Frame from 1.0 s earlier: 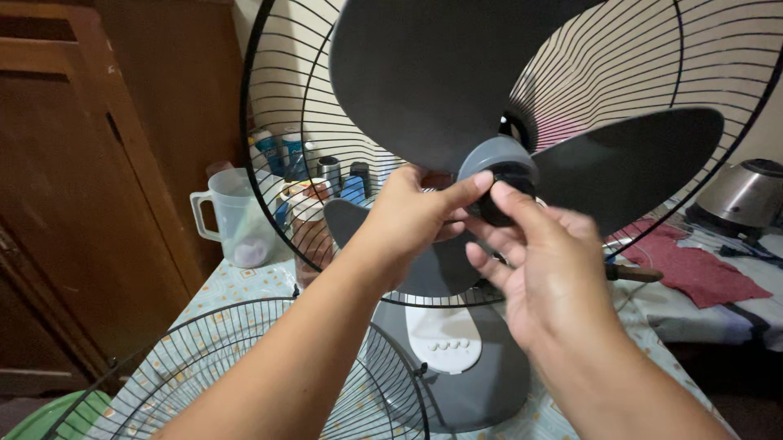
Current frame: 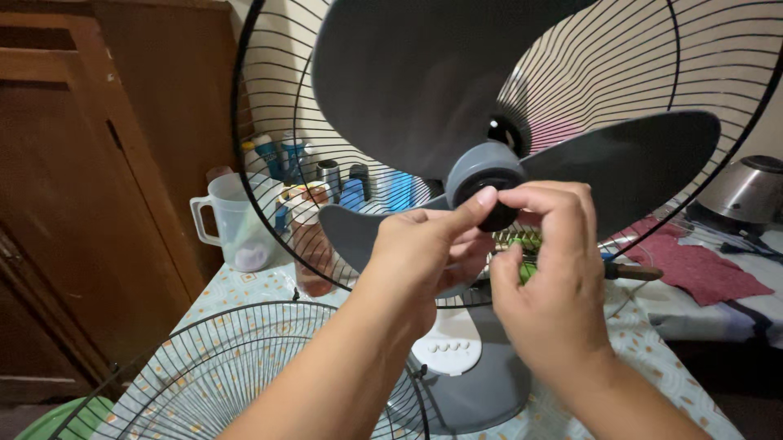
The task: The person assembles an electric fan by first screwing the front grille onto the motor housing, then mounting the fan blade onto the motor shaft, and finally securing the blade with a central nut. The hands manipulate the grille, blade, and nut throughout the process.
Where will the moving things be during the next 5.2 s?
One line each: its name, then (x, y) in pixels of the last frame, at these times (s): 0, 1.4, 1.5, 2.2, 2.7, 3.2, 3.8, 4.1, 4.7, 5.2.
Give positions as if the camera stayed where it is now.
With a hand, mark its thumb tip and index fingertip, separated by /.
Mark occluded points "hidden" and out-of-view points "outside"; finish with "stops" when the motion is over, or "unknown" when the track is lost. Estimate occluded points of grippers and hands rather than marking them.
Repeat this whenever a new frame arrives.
left hand: (489, 188)/(479, 224) (471, 197)/(459, 232) (470, 192)/(473, 230) (451, 193)/(457, 223) (486, 181)/(487, 244) (466, 174)/(458, 226) (481, 178)/(455, 229) (485, 182)/(448, 240) (465, 157)/(463, 223) (474, 169)/(480, 239)
right hand: (513, 244)/(515, 196) (507, 240)/(508, 205) (506, 234)/(505, 200) (506, 229)/(525, 187) (505, 230)/(528, 184) (518, 221)/(554, 173) (510, 229)/(541, 180) (520, 223)/(546, 168) (510, 233)/(527, 168) (514, 227)/(528, 161)

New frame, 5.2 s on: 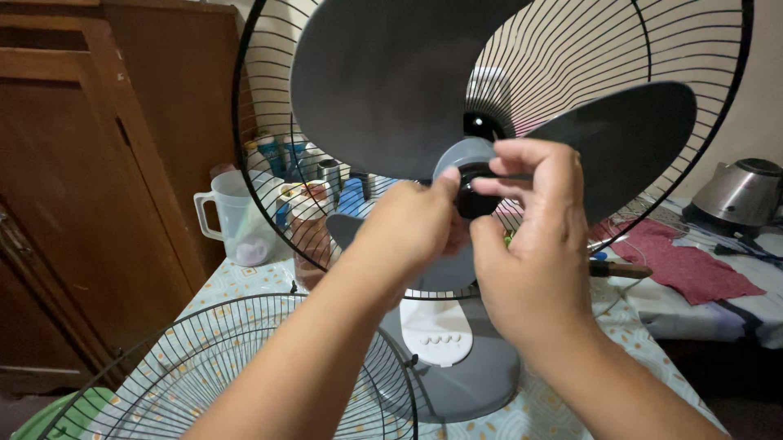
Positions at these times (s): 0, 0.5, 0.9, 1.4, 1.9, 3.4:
left hand: (458, 165)/(463, 232) (445, 174)/(448, 243) (447, 174)/(449, 246) (429, 149)/(435, 215) (439, 145)/(453, 206) (427, 173)/(438, 238)
right hand: (493, 220)/(504, 156) (496, 218)/(515, 157) (495, 217)/(512, 153) (506, 214)/(532, 153) (499, 212)/(527, 154) (494, 215)/(524, 152)

